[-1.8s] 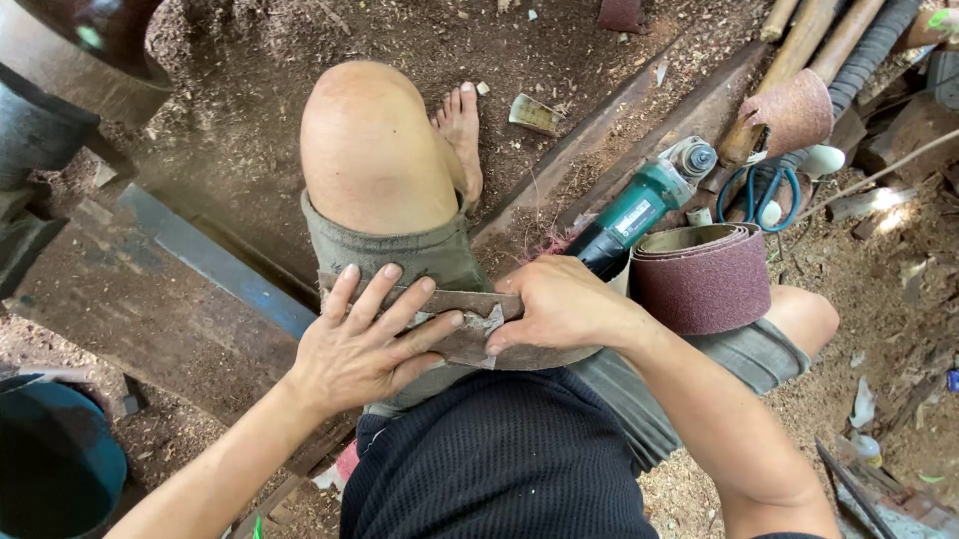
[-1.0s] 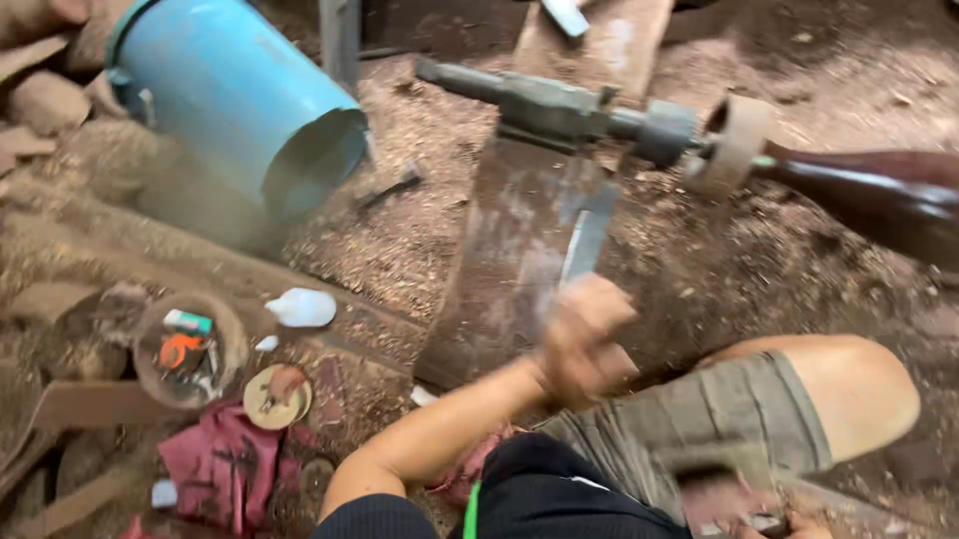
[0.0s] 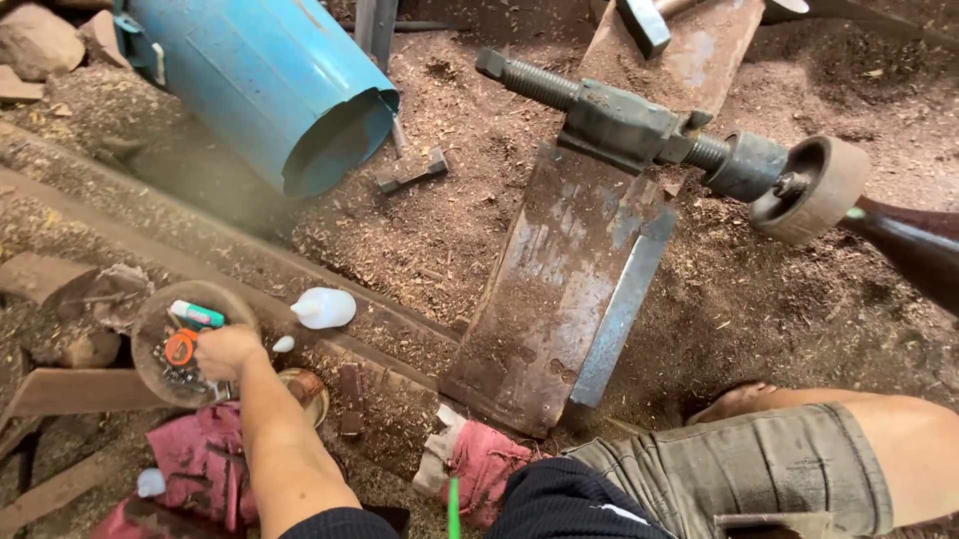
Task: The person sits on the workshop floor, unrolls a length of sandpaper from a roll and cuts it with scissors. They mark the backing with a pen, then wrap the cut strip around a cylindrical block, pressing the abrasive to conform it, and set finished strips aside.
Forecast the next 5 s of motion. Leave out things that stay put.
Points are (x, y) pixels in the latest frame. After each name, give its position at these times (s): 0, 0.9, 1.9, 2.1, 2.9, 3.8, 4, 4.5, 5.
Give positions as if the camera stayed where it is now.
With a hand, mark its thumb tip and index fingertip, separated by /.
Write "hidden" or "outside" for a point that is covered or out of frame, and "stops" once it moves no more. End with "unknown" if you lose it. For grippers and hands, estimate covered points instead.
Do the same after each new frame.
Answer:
worn greyish sandpaper piece: hidden outside (724, 464) (730, 461) (708, 498) (708, 510) (706, 508) stops
teal pencil: hidden hidden (746, 533) (730, 524) outside outside outside outside outside
right hand: outside/(851, 500) (706, 537)/(748, 522) outside (753, 529)/(788, 534) outside outside outside outside outside

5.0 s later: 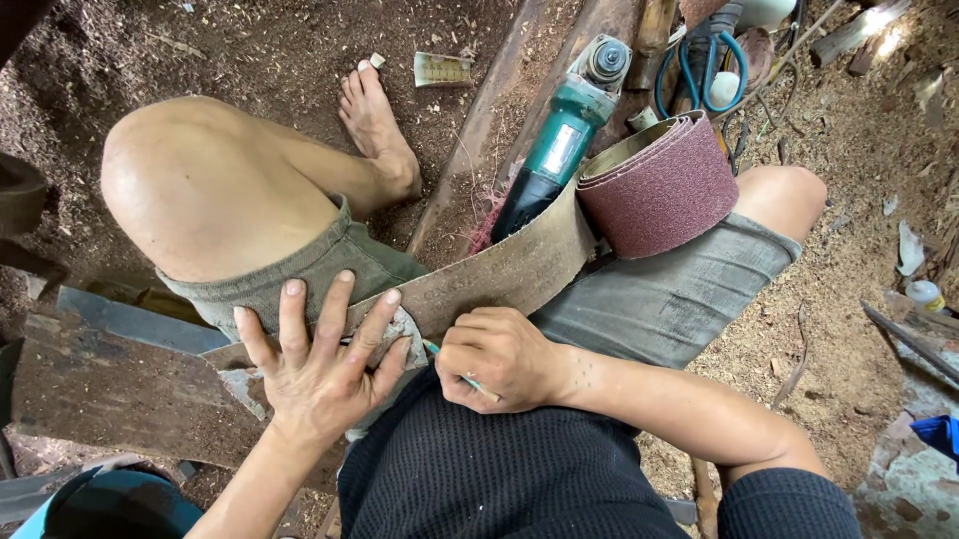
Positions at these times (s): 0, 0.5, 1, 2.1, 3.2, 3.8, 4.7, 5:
maroon sandpaper roll: (656, 187) (655, 187) (655, 186) (716, 190) (662, 198) (665, 196) (726, 207) (743, 202)
worn greyish sandpaper piece: (327, 367) (324, 367) (320, 404) hidden hidden hidden hidden hidden
teal pencil: (462, 373) (467, 384) (446, 280) hidden outside (635, 133) stops
teal-handled scissors: (701, 69) (701, 69) (701, 69) (701, 69) (701, 69) (682, 86) (795, 487) (700, 482)
left hand: (402, 338)/(392, 294) (402, 341)/(387, 295) (329, 379)/(319, 382) (395, 318)/(369, 326) (399, 301)/(381, 286) (398, 292)/(379, 293) (548, 354)/(552, 340) (604, 332)/(612, 313)
right hand: (447, 376)/(461, 373) (449, 381)/(460, 375) (423, 319)/(432, 294) (606, 157)/(614, 107) (741, 20)/outside (693, 106)/(728, 62) (772, 443)/(756, 401) (677, 522)/(653, 437)

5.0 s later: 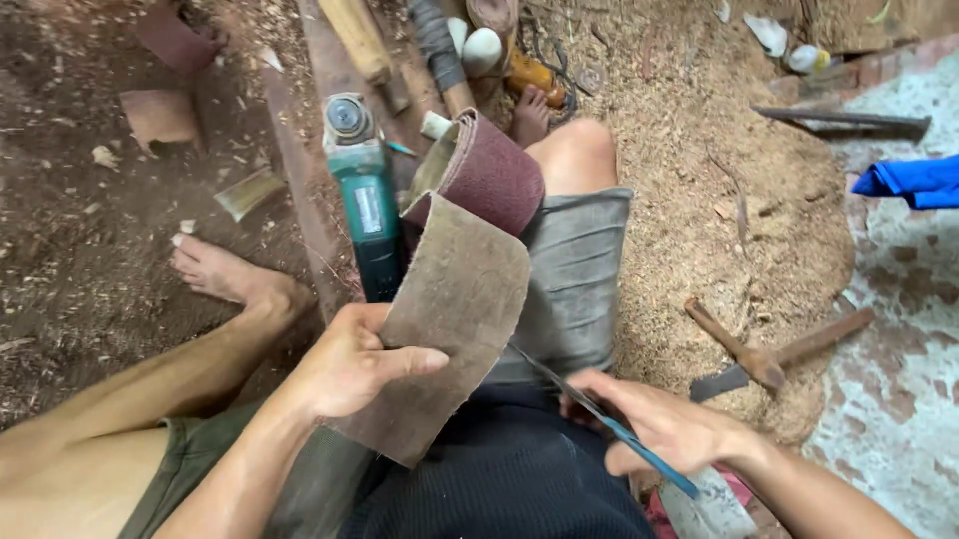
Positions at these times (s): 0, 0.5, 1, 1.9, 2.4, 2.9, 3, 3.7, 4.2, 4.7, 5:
maroon sandpaper roll: (482, 177) (498, 172) (499, 174) (502, 171) (497, 168) (505, 169) (505, 168) stops
teal-handled scissors: (607, 422) (558, 395) (552, 397) (545, 391) (549, 381) (546, 384) (552, 384) (554, 385) (530, 383) stops
left hand: (439, 360)/(450, 332) (440, 367)/(449, 343) (440, 373)/(451, 344) (437, 372)/(443, 348) (437, 372)/(441, 352) (435, 375)/(442, 354) (433, 378)/(441, 357) (432, 381)/(440, 357) (434, 380)/(439, 356) (425, 382)/(433, 360) (424, 386)/(431, 367)
right hand: (601, 473)/(565, 400) (568, 451)/(522, 373) (561, 468)/(501, 342) (534, 437)/(503, 351) (537, 423)/(541, 339) (537, 435)/(519, 343) (542, 439)/(529, 350) (540, 422)/(563, 374) (521, 431)/(517, 360) (508, 420)/(525, 368) (510, 410)/(534, 380)

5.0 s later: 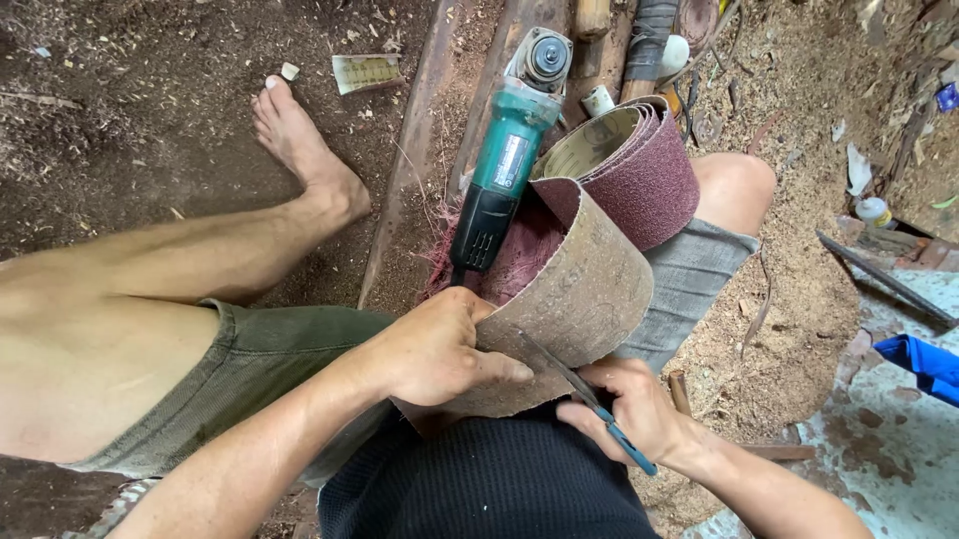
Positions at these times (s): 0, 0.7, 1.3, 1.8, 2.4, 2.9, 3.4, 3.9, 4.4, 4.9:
maroon sandpaper roll: (622, 171) (624, 172) (624, 172) (618, 171) (606, 169) (585, 197) (585, 197) (585, 197) (585, 197) (590, 218)
cut rectangular sandpaper strip: hidden hidden hidden hidden (463, 420) (462, 410) outside (41, 432) (33, 430) (33, 430)
teal-handled scissors: (592, 401) (579, 388) (566, 386) (561, 395) (554, 407) (537, 381) (588, 398) (602, 370) stops
left hand: (524, 378)/(522, 356) (520, 376)/(496, 361) (514, 374)/(491, 350) (509, 388)/(492, 356) (509, 424)/(514, 373) (483, 436)/(483, 395) outside outside outside (553, 367)/(500, 274)
right hand: (561, 425)/(581, 401) (567, 393)/(567, 392) (551, 386)/(557, 388) (534, 407)/(533, 396) (526, 412)/(518, 365) (516, 380)/(530, 388) (578, 426)/(595, 371) (652, 316)/(660, 303) (614, 309)/(651, 256) (586, 327)/(626, 269)

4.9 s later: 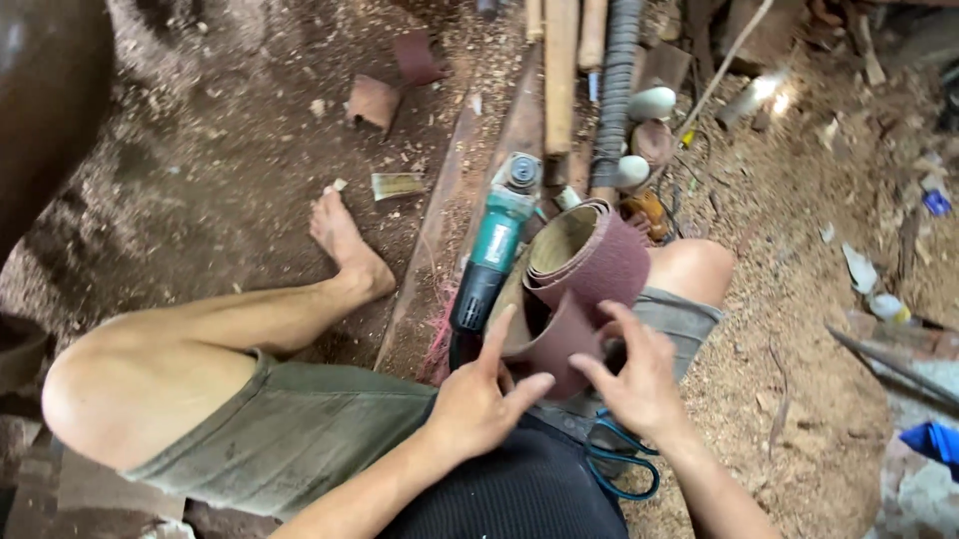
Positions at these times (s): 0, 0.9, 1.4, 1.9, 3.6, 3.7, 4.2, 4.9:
maroon sandpaper roll: (584, 273) (598, 243) (592, 246) (607, 279) outside (121, 533) hidden hidden
curled used sandpaper with yellow-stained backing: (372, 102) (372, 102) (372, 102) (372, 102) (372, 102) (372, 102) (371, 83) (310, 109)
left hand: (546, 389)/(499, 313) (461, 396)/(497, 286) (564, 437)/(553, 314) (640, 312)/(646, 294) (179, 499)/(86, 438) (262, 385)/(177, 321) (379, 290)/(354, 263) (358, 294)/(331, 272)
right hand: (578, 359)/(608, 306) (488, 448)/(511, 322) (605, 486)/(611, 396) (642, 537)/(639, 437) (391, 332)/(364, 259) (392, 325)/(360, 257) (382, 94)/(389, 58) (393, 118)/(396, 109)

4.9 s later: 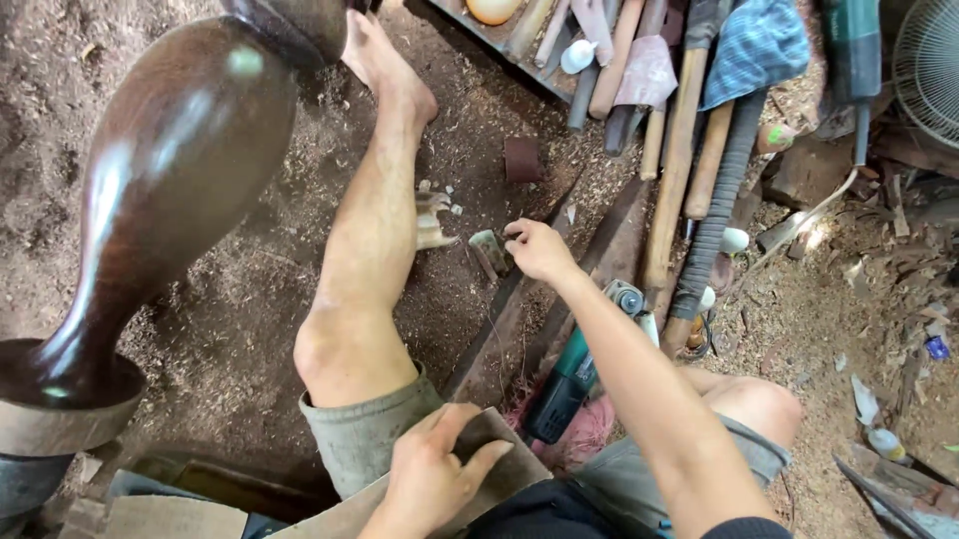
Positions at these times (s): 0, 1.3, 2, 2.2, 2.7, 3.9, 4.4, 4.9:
curled used sandpaper with yellow-stained backing: (433, 219) (493, 495) (482, 486) (488, 487) (497, 491) (460, 516) (533, 427) (516, 360)
left hand: (502, 442)/(478, 415) (472, 439)/(468, 444) (462, 534)/(443, 493) (465, 531)/(443, 491) (439, 526)/(441, 488) outside/(405, 493) outside outside
right hand: (507, 243)/(508, 232) (524, 491)/(546, 492) (539, 477)/(544, 441) (546, 468)/(544, 444) (560, 465)/(554, 449) (521, 486)/(521, 463) (547, 424)/(552, 409) (512, 391)/(524, 376)

